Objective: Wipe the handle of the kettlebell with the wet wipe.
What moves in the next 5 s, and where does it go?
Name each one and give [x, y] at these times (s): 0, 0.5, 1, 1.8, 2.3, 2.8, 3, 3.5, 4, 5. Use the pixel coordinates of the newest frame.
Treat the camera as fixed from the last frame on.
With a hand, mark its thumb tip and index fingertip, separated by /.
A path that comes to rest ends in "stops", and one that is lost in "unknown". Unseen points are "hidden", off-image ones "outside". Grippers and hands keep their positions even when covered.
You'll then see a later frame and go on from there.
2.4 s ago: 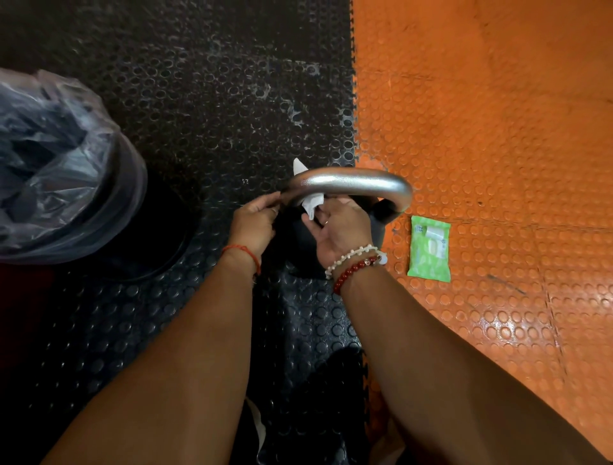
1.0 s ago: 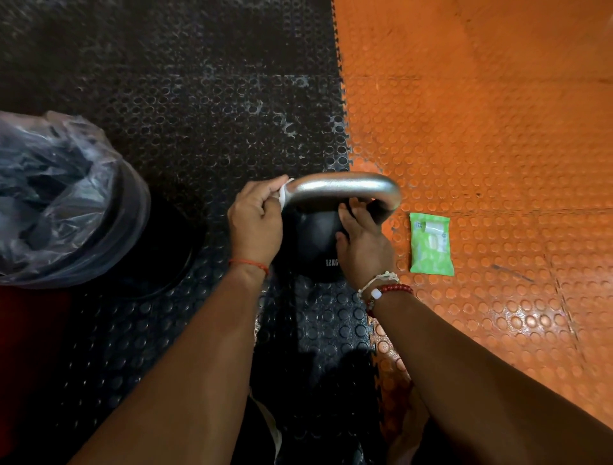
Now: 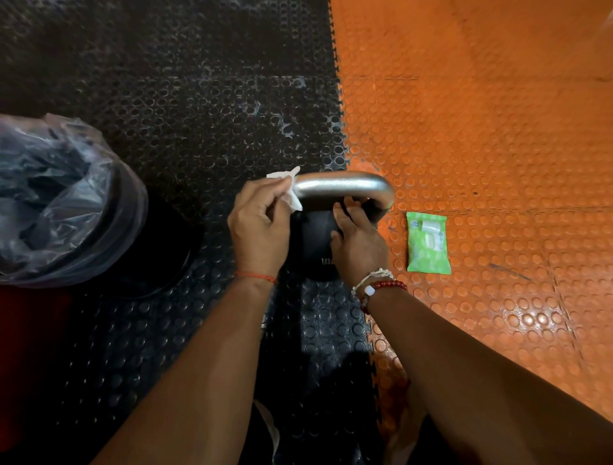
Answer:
white wet wipe: [289, 188] [282, 197] [286, 198] [279, 194] [285, 203] [284, 203] [283, 208] [283, 198] [288, 206] [288, 217]
left hand: [279, 199]/[286, 181] [270, 199]/[276, 185] [283, 206]/[284, 191] [272, 187]/[287, 175] [277, 207]/[278, 196] [278, 208]/[276, 199] [272, 211]/[271, 198] [274, 199]/[281, 188] [281, 210]/[273, 202] [264, 247]/[269, 233]
right hand: [336, 231]/[338, 201] [337, 232]/[339, 203] [337, 232]/[339, 201] [336, 232]/[338, 203] [337, 232]/[339, 201] [336, 232]/[339, 202] [337, 233]/[339, 203] [336, 232]/[339, 202] [337, 230]/[339, 201] [306, 225]/[297, 200]

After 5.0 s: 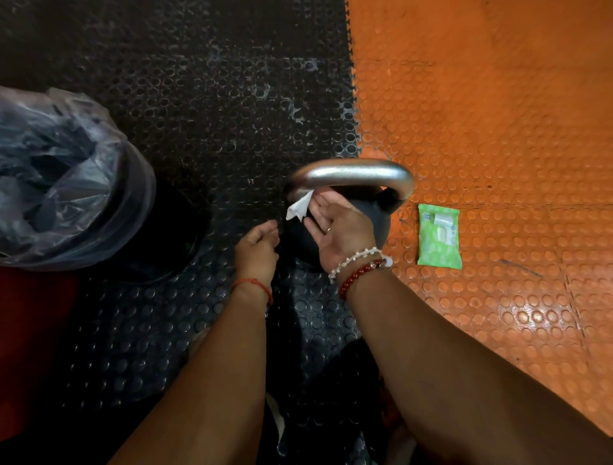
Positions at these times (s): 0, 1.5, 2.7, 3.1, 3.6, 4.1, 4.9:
white wet wipe: [301, 205] [305, 192] [307, 195] [286, 180] [283, 191] [287, 188] [292, 211]
left hand: [274, 235]/[279, 221] [286, 231]/[295, 213] [284, 232]/[292, 212] [271, 186]/[291, 164] [280, 188]/[288, 174] [279, 193]/[290, 172] [285, 212]/[290, 192]
right hand: [320, 214]/[311, 187] [312, 205]/[307, 187] [311, 206]/[304, 192] [312, 204]/[304, 191] [358, 232]/[354, 204] [356, 236]/[354, 202] [357, 237]/[355, 200]

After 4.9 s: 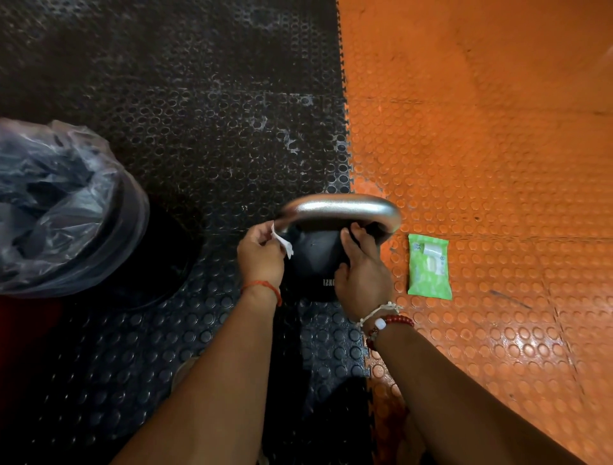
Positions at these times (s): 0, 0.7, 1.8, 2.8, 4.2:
white wet wipe: [283, 241] [289, 235] [290, 240] [293, 236] [210, 211]
left hand: [276, 241]/[282, 222] [288, 241]/[279, 230] [255, 265]/[259, 254] [264, 251]/[267, 238] [194, 203]/[197, 193]
right hand: [346, 268]/[345, 231] [346, 267]/[346, 230] [299, 240]/[291, 225] [298, 236]/[289, 230] [235, 205]/[221, 202]

